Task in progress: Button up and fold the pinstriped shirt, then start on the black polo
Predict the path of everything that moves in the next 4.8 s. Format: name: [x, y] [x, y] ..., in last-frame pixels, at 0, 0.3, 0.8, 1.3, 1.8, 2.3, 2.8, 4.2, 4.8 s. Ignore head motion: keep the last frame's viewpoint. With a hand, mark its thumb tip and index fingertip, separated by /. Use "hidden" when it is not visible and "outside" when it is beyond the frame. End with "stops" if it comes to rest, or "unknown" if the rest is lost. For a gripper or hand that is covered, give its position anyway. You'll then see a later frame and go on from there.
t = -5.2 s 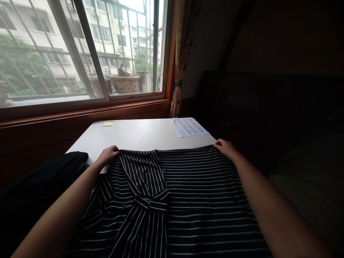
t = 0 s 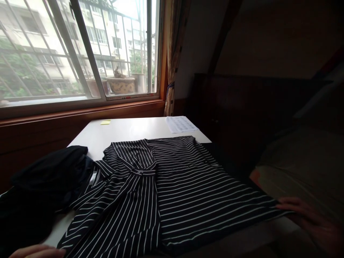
black pinstriped shirt: hidden hidden hidden [161, 179] [156, 181] [156, 180] [156, 179] [155, 178] [153, 179]

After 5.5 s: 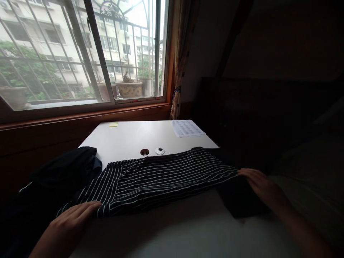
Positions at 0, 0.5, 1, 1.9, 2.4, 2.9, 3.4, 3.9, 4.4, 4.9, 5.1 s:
black pinstriped shirt: [157, 182] [156, 203] [160, 200] [163, 190] [162, 191] [161, 190] [161, 190] [160, 189] stops
right hand: [247, 179]/[238, 174] [278, 148]/[276, 147] [213, 153]/[212, 152] [218, 152]/[218, 153] [218, 151]/[217, 150] [172, 172]/[169, 162] [173, 177]/[169, 166] [223, 176]/[220, 167] [237, 196]/[236, 185] [242, 183]/[242, 178] [243, 188]/[243, 182]

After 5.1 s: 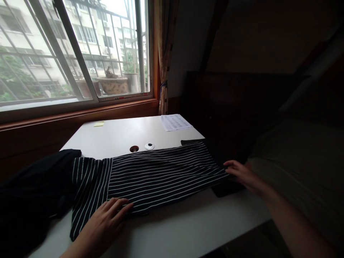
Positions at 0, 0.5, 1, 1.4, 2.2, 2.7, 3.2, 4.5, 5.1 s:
black pinstriped shirt: [150, 181] [151, 180] [150, 177] [149, 177] [150, 176] [151, 175] [151, 179] [159, 203] [161, 203]
left hand: [121, 217]/[134, 205] [86, 216]/[105, 206] [84, 207]/[103, 199] [96, 220]/[113, 207] [83, 160]/[97, 155] [74, 205]/[95, 195] [68, 230]/[92, 222] [88, 193]/[91, 182] unknown
right hand: [225, 170]/[225, 165] [223, 172]/[221, 165] [224, 156]/[222, 151] [224, 157]/[223, 152] [211, 139]/[211, 136] [220, 163]/[218, 159] [220, 177]/[214, 172] [214, 152]/[213, 150] [210, 149]/[211, 150]

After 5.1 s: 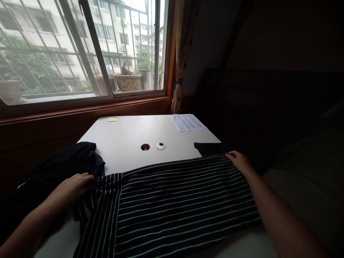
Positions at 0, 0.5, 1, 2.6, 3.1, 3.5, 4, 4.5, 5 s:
black pinstriped shirt: [168, 205] [168, 204] [168, 204] [167, 205] [165, 206] [146, 212] [144, 210] [165, 199] [172, 197]
right hand: [227, 155]/[227, 156] [226, 152]/[226, 152] [195, 169]/[192, 158] unknown

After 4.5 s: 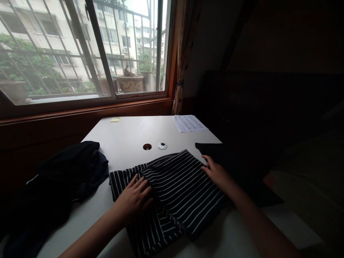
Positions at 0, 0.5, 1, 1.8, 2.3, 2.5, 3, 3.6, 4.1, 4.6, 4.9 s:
black pinstriped shirt: [168, 197] [174, 195] [174, 195] [162, 190] [160, 194] [161, 194] [161, 196] [161, 196] [161, 197] [156, 181] [155, 177]
left hand: [150, 199]/[154, 187] [156, 169]/[154, 165] [155, 165]/[151, 166] [123, 160]/[125, 156] [125, 163]/[129, 157] [147, 168]/[152, 158] [150, 175]/[149, 161] [141, 174]/[139, 162] [133, 171]/[132, 162] [131, 158]/[132, 150] [133, 170]/[136, 165]
right hand: [203, 167]/[201, 158] [205, 235]/[200, 218] [204, 228]/[196, 225] [138, 237]/[139, 236] [138, 250]/[145, 253] [150, 226]/[152, 222] [168, 224]/[162, 198] [162, 170]/[161, 158] [181, 165]/[180, 155] [173, 182]/[169, 169] [172, 179]/[168, 172]

